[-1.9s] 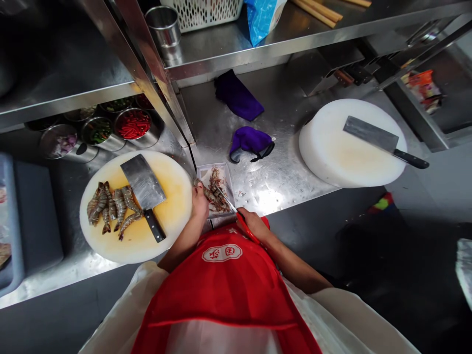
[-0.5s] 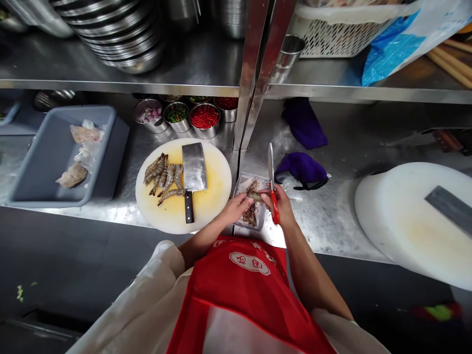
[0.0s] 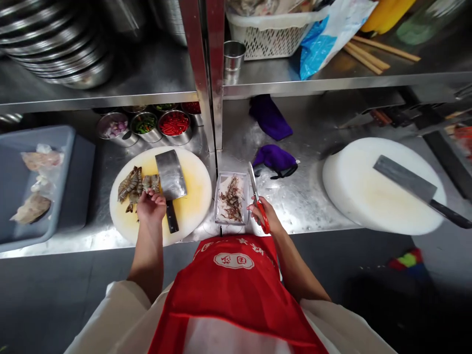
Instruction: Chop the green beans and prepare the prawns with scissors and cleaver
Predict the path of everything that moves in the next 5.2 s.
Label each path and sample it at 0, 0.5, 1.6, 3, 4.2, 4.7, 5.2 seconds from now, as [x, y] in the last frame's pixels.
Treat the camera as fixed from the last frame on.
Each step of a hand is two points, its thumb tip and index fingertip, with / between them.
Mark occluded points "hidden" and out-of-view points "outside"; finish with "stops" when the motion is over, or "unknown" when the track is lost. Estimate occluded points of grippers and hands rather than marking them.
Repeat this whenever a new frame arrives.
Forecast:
red-handled scissors: [258, 202] [263, 201] [268, 193] [282, 203] [302, 204] stops
tray of prawn trimmings: [232, 199] [232, 199] [236, 209] [231, 259] [235, 243] [229, 264] [233, 279]
purple and grey cloth: [274, 160] [274, 160] [274, 160] [274, 160] [274, 160] [274, 160] [264, 165]
raw prawn: [147, 187] [145, 201] [145, 201] hidden hidden hidden hidden
left hand: [146, 190]/[148, 191] [223, 201]/[224, 203] [253, 244]/[253, 238] [226, 266]/[224, 265] [230, 249]/[229, 248] [222, 271]/[221, 270] [232, 285]/[230, 284]
right hand: [249, 206]/[251, 200] [258, 210]/[261, 201] [255, 223]/[249, 216] [292, 214]/[285, 199] [263, 212]/[257, 214] [266, 224]/[257, 223] [256, 168]/[258, 155]

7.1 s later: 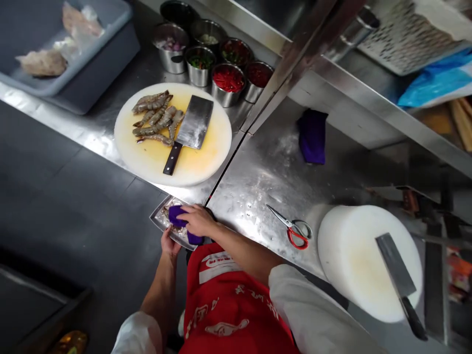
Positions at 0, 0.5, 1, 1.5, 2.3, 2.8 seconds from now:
red-handled scissors: [291, 228] [291, 228] [291, 228] [291, 228] [295, 224] [285, 256]
tray of prawn trimmings: [174, 220] [173, 216] [180, 227] [178, 217] [158, 237] [270, 243]
purple and grey cloth: hidden [188, 227] [244, 138] [191, 221] [259, 161] [259, 161]
left hand: [174, 223]/[175, 219] [169, 222]/[171, 217] [172, 228]/[172, 224] [179, 222]/[181, 218] [149, 240]/[150, 236] [267, 246]/[260, 239]

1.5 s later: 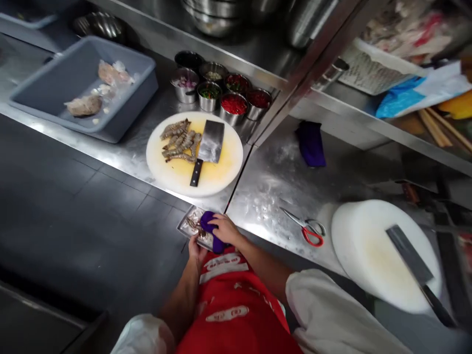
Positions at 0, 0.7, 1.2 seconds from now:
red-handled scissors: [306, 227] [308, 226] [305, 259]
tray of prawn trimmings: [199, 227] [186, 246] [289, 241]
purple and grey cloth: [212, 230] [267, 170] [267, 170]
left hand: [201, 232]/[202, 228] [179, 249]/[178, 247] [288, 243]/[281, 237]
right hand: [217, 227]/[208, 222] [305, 216]/[308, 204] [317, 274]/[314, 257]

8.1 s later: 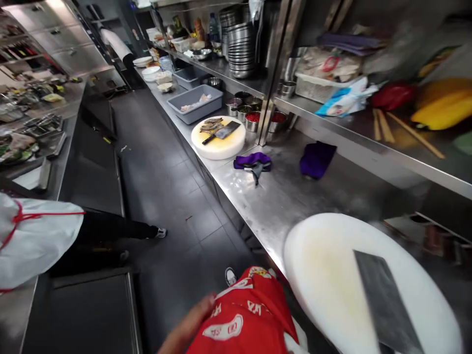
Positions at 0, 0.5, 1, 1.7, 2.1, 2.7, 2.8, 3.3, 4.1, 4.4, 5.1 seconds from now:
wide cleaver with riveted black handle: [225, 131] [225, 131] [224, 131] [226, 130] [226, 130] [224, 129] [224, 129] [218, 143] [226, 146] stops
shallow steel bowl: hidden [235, 28] [235, 28] [228, 20] [198, 78] [190, 129] stops
raw prawn: hidden hidden [208, 131] [208, 131] [208, 131] [208, 131] [208, 131] [210, 133] [218, 141] [214, 145] [218, 143]

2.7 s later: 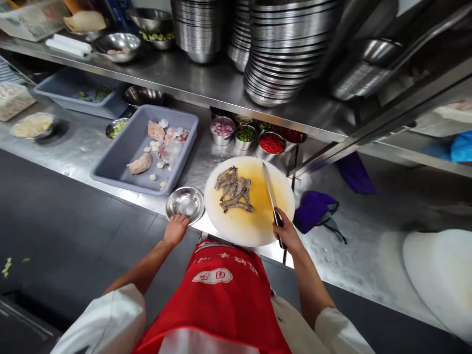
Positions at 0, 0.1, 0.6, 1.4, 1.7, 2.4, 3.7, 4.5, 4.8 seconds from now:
wide cleaver with riveted black handle: [276, 196] [278, 198] [286, 226] [303, 225] [300, 225] [294, 224] [294, 221] [292, 231] [291, 232]
raw prawn: [237, 206] [237, 206] [240, 205] [266, 213] [266, 224] [271, 218] stops
left hand: [187, 225]/[190, 223] [191, 223]/[193, 214] [242, 209]/[244, 207] [267, 220]/[268, 217] [269, 229]/[270, 218] [269, 227]/[272, 220] [272, 239]/[273, 219] stops

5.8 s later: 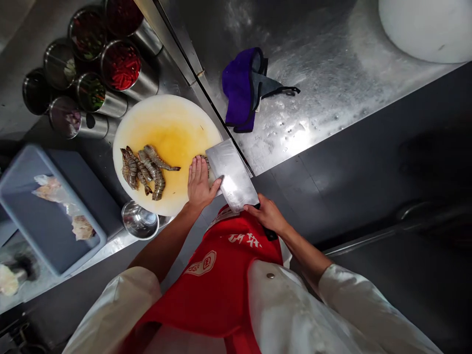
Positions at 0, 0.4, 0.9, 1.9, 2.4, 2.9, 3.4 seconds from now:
wide cleaver with riveted black handle: [232, 177] [228, 169] [216, 145] [196, 140] [199, 142] [201, 145] [202, 148]
right hand: [243, 204]/[250, 204] [242, 199]/[249, 199] [230, 170]/[238, 168] [222, 157]/[229, 152] [223, 161]/[230, 156] [228, 160]/[235, 153] [228, 159]/[234, 152]

